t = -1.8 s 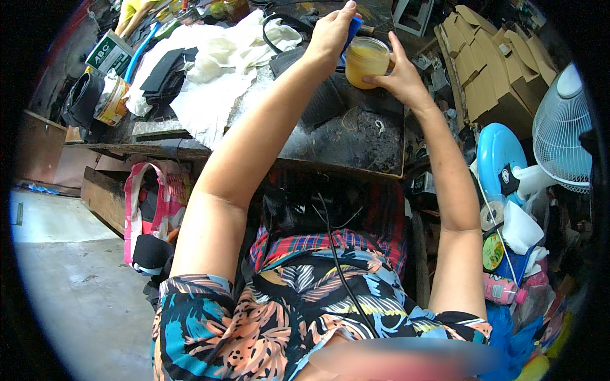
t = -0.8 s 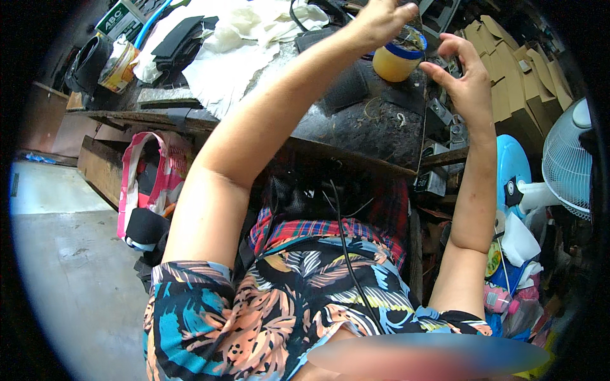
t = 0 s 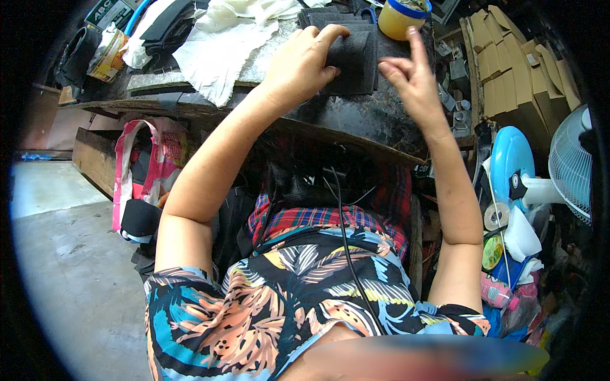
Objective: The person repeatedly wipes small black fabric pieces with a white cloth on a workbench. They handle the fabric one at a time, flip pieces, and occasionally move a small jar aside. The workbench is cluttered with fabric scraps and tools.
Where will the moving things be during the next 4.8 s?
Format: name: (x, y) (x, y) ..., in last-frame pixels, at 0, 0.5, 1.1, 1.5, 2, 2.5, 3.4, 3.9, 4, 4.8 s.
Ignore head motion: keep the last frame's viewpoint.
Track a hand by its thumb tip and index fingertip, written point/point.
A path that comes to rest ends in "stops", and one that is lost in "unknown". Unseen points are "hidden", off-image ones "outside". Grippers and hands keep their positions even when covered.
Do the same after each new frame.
fanned bunch of black fabric pieces: (349, 65) (361, 81) (359, 85) (351, 84) (356, 82) (353, 85) (356, 84) (346, 89) (341, 90) (364, 88)
left hand: (337, 68)/(344, 34) (356, 75)/(367, 41) (332, 77)/(356, 49) (342, 71)/(352, 44) (344, 73)/(348, 42) (342, 73)/(338, 24) (347, 81)/(355, 50) (346, 79)/(355, 48) (345, 78)/(354, 47) (343, 86)/(353, 49)
right hand: (382, 66)/(412, 28) (412, 99)/(439, 63) (405, 88)/(390, 66) (395, 142)/(382, 121) (395, 83)/(380, 64) (374, 146)/(367, 126) (369, 76)/(374, 52) (357, 121)/(359, 92) (353, 133)/(357, 107) (391, 56)/(385, 35)

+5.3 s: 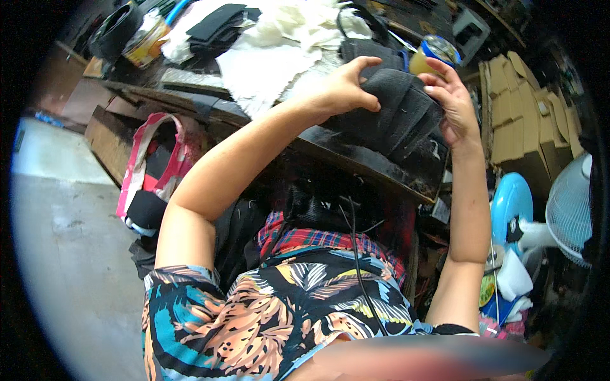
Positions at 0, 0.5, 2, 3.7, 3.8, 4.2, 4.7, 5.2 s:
fanned bunch of black fabric pieces: (393, 110) (344, 71) (317, 36) (307, 35) stops
black fabric rectangle: (422, 129) (395, 116) (397, 116) (402, 120) (402, 120) (402, 119) (390, 42) (346, 51)
left hand: (374, 109)/(379, 63) (339, 67)/(335, 33) (297, 19)/outside (389, 120)/(398, 91) (389, 120)/(399, 91) (388, 113)/(400, 90) (373, 39)/(386, 29) (336, 49)/(330, 38)
right hand: (426, 88)/(425, 61) (423, 91)/(428, 73) (422, 93)/(422, 79) (426, 128)/(423, 106) (424, 130)/(422, 108) (409, 152)/(405, 133) (415, 153)/(414, 137) (402, 97)/(414, 69)

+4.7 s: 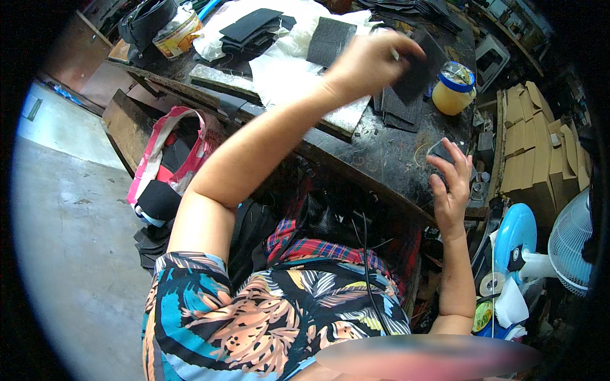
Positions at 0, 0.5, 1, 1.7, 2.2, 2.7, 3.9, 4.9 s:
black fabric rectangle: (417, 67) (375, 72) stops
stack of black fabric pieces: (400, 109) (400, 109) (404, 99) (455, 160) (450, 164) (479, 168) (448, 190) (486, 180)
black fabric rectangle: hidden hidden hidden hidden hidden (421, 154) (431, 133) (431, 133)
left hand: (401, 62)/(414, 54) (364, 68)/(360, 56) (365, 97)/(364, 85) (410, 151)/(409, 135) (408, 147)/(408, 129) (404, 157)/(408, 128) (425, 175)/(430, 167) (410, 123)/(418, 117)
right hand: (430, 176)/(430, 160) (422, 120)/(435, 95) (393, 94)/(425, 65) (445, 149)/(487, 131) (444, 162)/(487, 135) (479, 160)/(513, 147) (447, 194)/(469, 144) (495, 171)/(522, 157)

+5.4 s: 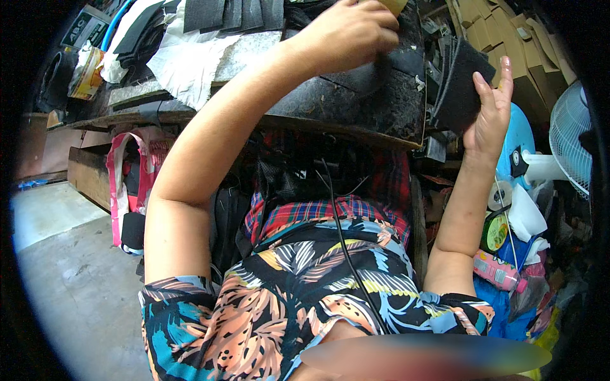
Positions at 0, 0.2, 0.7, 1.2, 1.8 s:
stack of black fabric pieces: (460, 86) (450, 78) (419, 63) (384, 59) (343, 68)
black fabric rectangle: (366, 44) (366, 44) (361, 61) hidden hidden
left hand: (374, 46)/(386, 42) (357, 16)/(351, 5) (348, 51)/(341, 25) (379, 48)/(366, 24) (338, 62)/(327, 19)
right hand: (473, 74)/(498, 56) (463, 65)/(487, 42) (423, 49)/(462, 41) (393, 43)/(449, 22) (395, 61)/(423, 16)

